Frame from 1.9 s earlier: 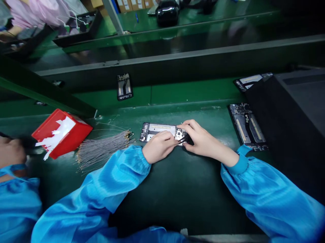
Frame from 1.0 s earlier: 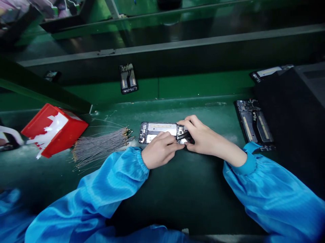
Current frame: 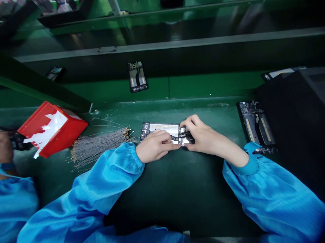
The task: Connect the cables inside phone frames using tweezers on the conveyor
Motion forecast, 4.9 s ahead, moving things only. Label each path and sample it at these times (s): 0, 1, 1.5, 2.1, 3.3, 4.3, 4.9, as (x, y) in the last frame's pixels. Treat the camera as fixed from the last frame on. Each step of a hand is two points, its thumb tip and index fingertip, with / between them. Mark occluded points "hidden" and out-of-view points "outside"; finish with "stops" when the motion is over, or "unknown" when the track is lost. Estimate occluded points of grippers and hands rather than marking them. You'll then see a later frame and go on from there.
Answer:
black phone frame with silver plate: (166, 134) (156, 138) (154, 141) (149, 140) (204, 107) (254, 60) (254, 60)
black phone frame with silver plate: (137, 76) (137, 76) (137, 76) (137, 76) (137, 76) (177, 115) (179, 119)
black tweezers: (185, 135) (182, 131) (178, 132) (175, 135) hidden (174, 146) (171, 140)
left hand: (172, 147)/(180, 147) (170, 146)/(177, 148) (169, 142)/(172, 142) (170, 141)/(169, 143) (160, 98)/(163, 94) (139, 128)/(136, 117) (135, 140)/(137, 131)
right hand: (189, 143)/(181, 129) (182, 142)/(181, 128) (181, 141)/(178, 132) (180, 140)/(177, 132) (201, 116)/(203, 102) (171, 142)/(174, 140) (170, 135)/(173, 133)

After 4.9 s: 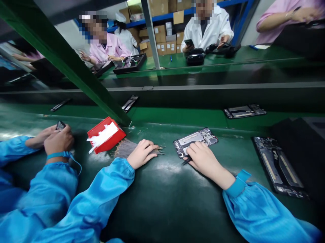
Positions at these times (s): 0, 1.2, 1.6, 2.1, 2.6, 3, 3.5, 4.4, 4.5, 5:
black phone frame with silver plate: (196, 142) (205, 152) (205, 152) (205, 152) (205, 152) (205, 151) (207, 154) (207, 154) (206, 153) (192, 151)
black tweezers: (187, 161) (197, 147) (199, 146) (198, 146) (198, 146) (194, 152) (194, 146) (201, 151) (227, 146) (231, 165)
left hand: (156, 154)/(158, 147) (180, 151)/(181, 152) (181, 152)/(179, 154) (181, 151)/(179, 154) (181, 151)/(179, 153) (181, 152)/(179, 154) (180, 152)/(180, 153) (180, 154)/(178, 155) (180, 160)/(181, 161) (195, 167)/(192, 168)
right hand: (187, 156)/(189, 155) (189, 149)/(187, 147) (191, 149)/(189, 147) (191, 149)/(189, 147) (191, 149)/(190, 147) (189, 153)/(186, 152) (189, 149)/(187, 148) (196, 151)/(193, 150) (217, 146)/(216, 147) (217, 164)/(216, 161)

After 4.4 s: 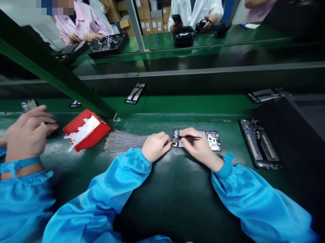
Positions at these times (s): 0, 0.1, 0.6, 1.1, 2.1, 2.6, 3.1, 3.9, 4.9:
black phone frame with silver plate: (197, 140) (196, 139) (180, 139) (179, 139) stops
black tweezers: (191, 138) (217, 130) (220, 148) (221, 148) (219, 148) (217, 151) (201, 145) (196, 140) (195, 138)
left hand: (171, 142)/(169, 143) (172, 148)/(172, 149) (186, 153)/(183, 154) (191, 152)/(190, 152) (191, 152)/(190, 153) (192, 151)/(189, 152) (192, 146)/(191, 147) (190, 153)/(194, 153) (182, 151)/(189, 152)
right hand: (186, 138)/(184, 137) (207, 131)/(206, 132) (207, 148)/(206, 146) (207, 149)/(208, 147) (206, 150)/(206, 148) (206, 153)/(204, 151) (201, 149)/(193, 134) (200, 150)/(191, 135) (198, 150)/(192, 136)

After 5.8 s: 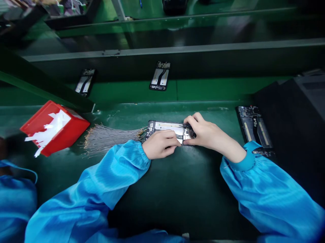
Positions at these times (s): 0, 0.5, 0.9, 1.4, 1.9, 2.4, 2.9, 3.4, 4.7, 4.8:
black phone frame with silver plate: (171, 132) (170, 132) (170, 132) (170, 133) (170, 132) (176, 133) (200, 96) (226, 93) stops
black phone frame with silver plate: (160, 76) (160, 76) (160, 76) (160, 76) (160, 76) (180, 73) (184, 98) (184, 129) (192, 124) (192, 124)
black tweezers: (187, 127) (181, 128) (181, 128) (178, 128) (178, 128) (178, 128) (179, 128) (179, 127) (184, 122) (185, 121)
left hand: (175, 145)/(180, 147) (174, 140)/(176, 141) (174, 139)/(175, 142) (173, 146)/(175, 149) (165, 119)/(166, 121) (188, 86)/(183, 77) (171, 118)/(176, 107) (151, 144)/(151, 135) (166, 132)/(167, 134) (167, 132)/(167, 134)
right hand: (185, 141)/(186, 126) (185, 140)/(182, 129) (184, 141)/(185, 129) (185, 139)/(183, 129) (182, 140)/(181, 129) (180, 146)/(179, 128) (203, 105)/(203, 101) (185, 140)/(182, 127) (178, 126)/(176, 124) (178, 126)/(177, 124)

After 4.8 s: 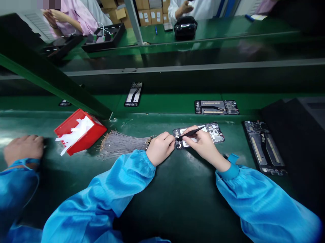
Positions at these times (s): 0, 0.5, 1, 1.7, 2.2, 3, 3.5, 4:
black phone frame with silver plate: (199, 136) (198, 136) (199, 136) (198, 136) (185, 141) stops
black tweezers: (191, 132) (191, 133) (189, 140) (232, 125) (222, 140) (225, 153) (224, 153) (222, 162)
left hand: (174, 141)/(174, 144) (174, 142)/(174, 145) (173, 142)/(173, 145) (171, 150)/(172, 150) (182, 155)/(180, 155) (193, 152)/(190, 153) stops
right hand: (185, 137)/(184, 135) (185, 137)/(184, 135) (184, 142)/(180, 140) (226, 125)/(224, 126) (210, 142)/(211, 142) (213, 155)/(212, 151) (213, 154)/(213, 151) (211, 161)/(210, 159)

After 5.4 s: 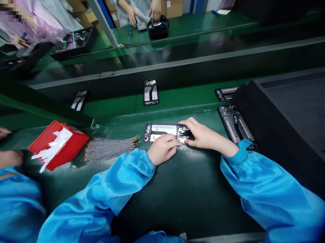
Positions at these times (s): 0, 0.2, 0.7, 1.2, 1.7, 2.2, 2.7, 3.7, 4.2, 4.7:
black phone frame with silver plate: (151, 92) (151, 92) (151, 92) (151, 92) (151, 92) (151, 92) (151, 92) (151, 92) (151, 92) (181, 86)
black tweezers: (186, 134) (185, 133) (185, 132) (183, 130) (179, 129) (177, 128) (176, 129) (171, 130) (170, 129) hidden
left hand: (176, 145)/(182, 146) (176, 146)/(182, 146) (171, 143)/(178, 145) (171, 143)/(178, 145) (171, 143)/(176, 144) (172, 144)/(176, 146) (171, 141)/(173, 143) (171, 140)/(172, 143) (171, 143)/(173, 143) (177, 157)/(180, 143)
right hand: (187, 140)/(178, 125) (186, 140)/(177, 123) (187, 141)/(177, 125) (185, 141)/(177, 126) (181, 140)/(176, 126) (179, 141)/(175, 127) (178, 141)/(175, 128) (178, 141)/(174, 130) (177, 141)/(173, 130) (180, 102)/(185, 97)

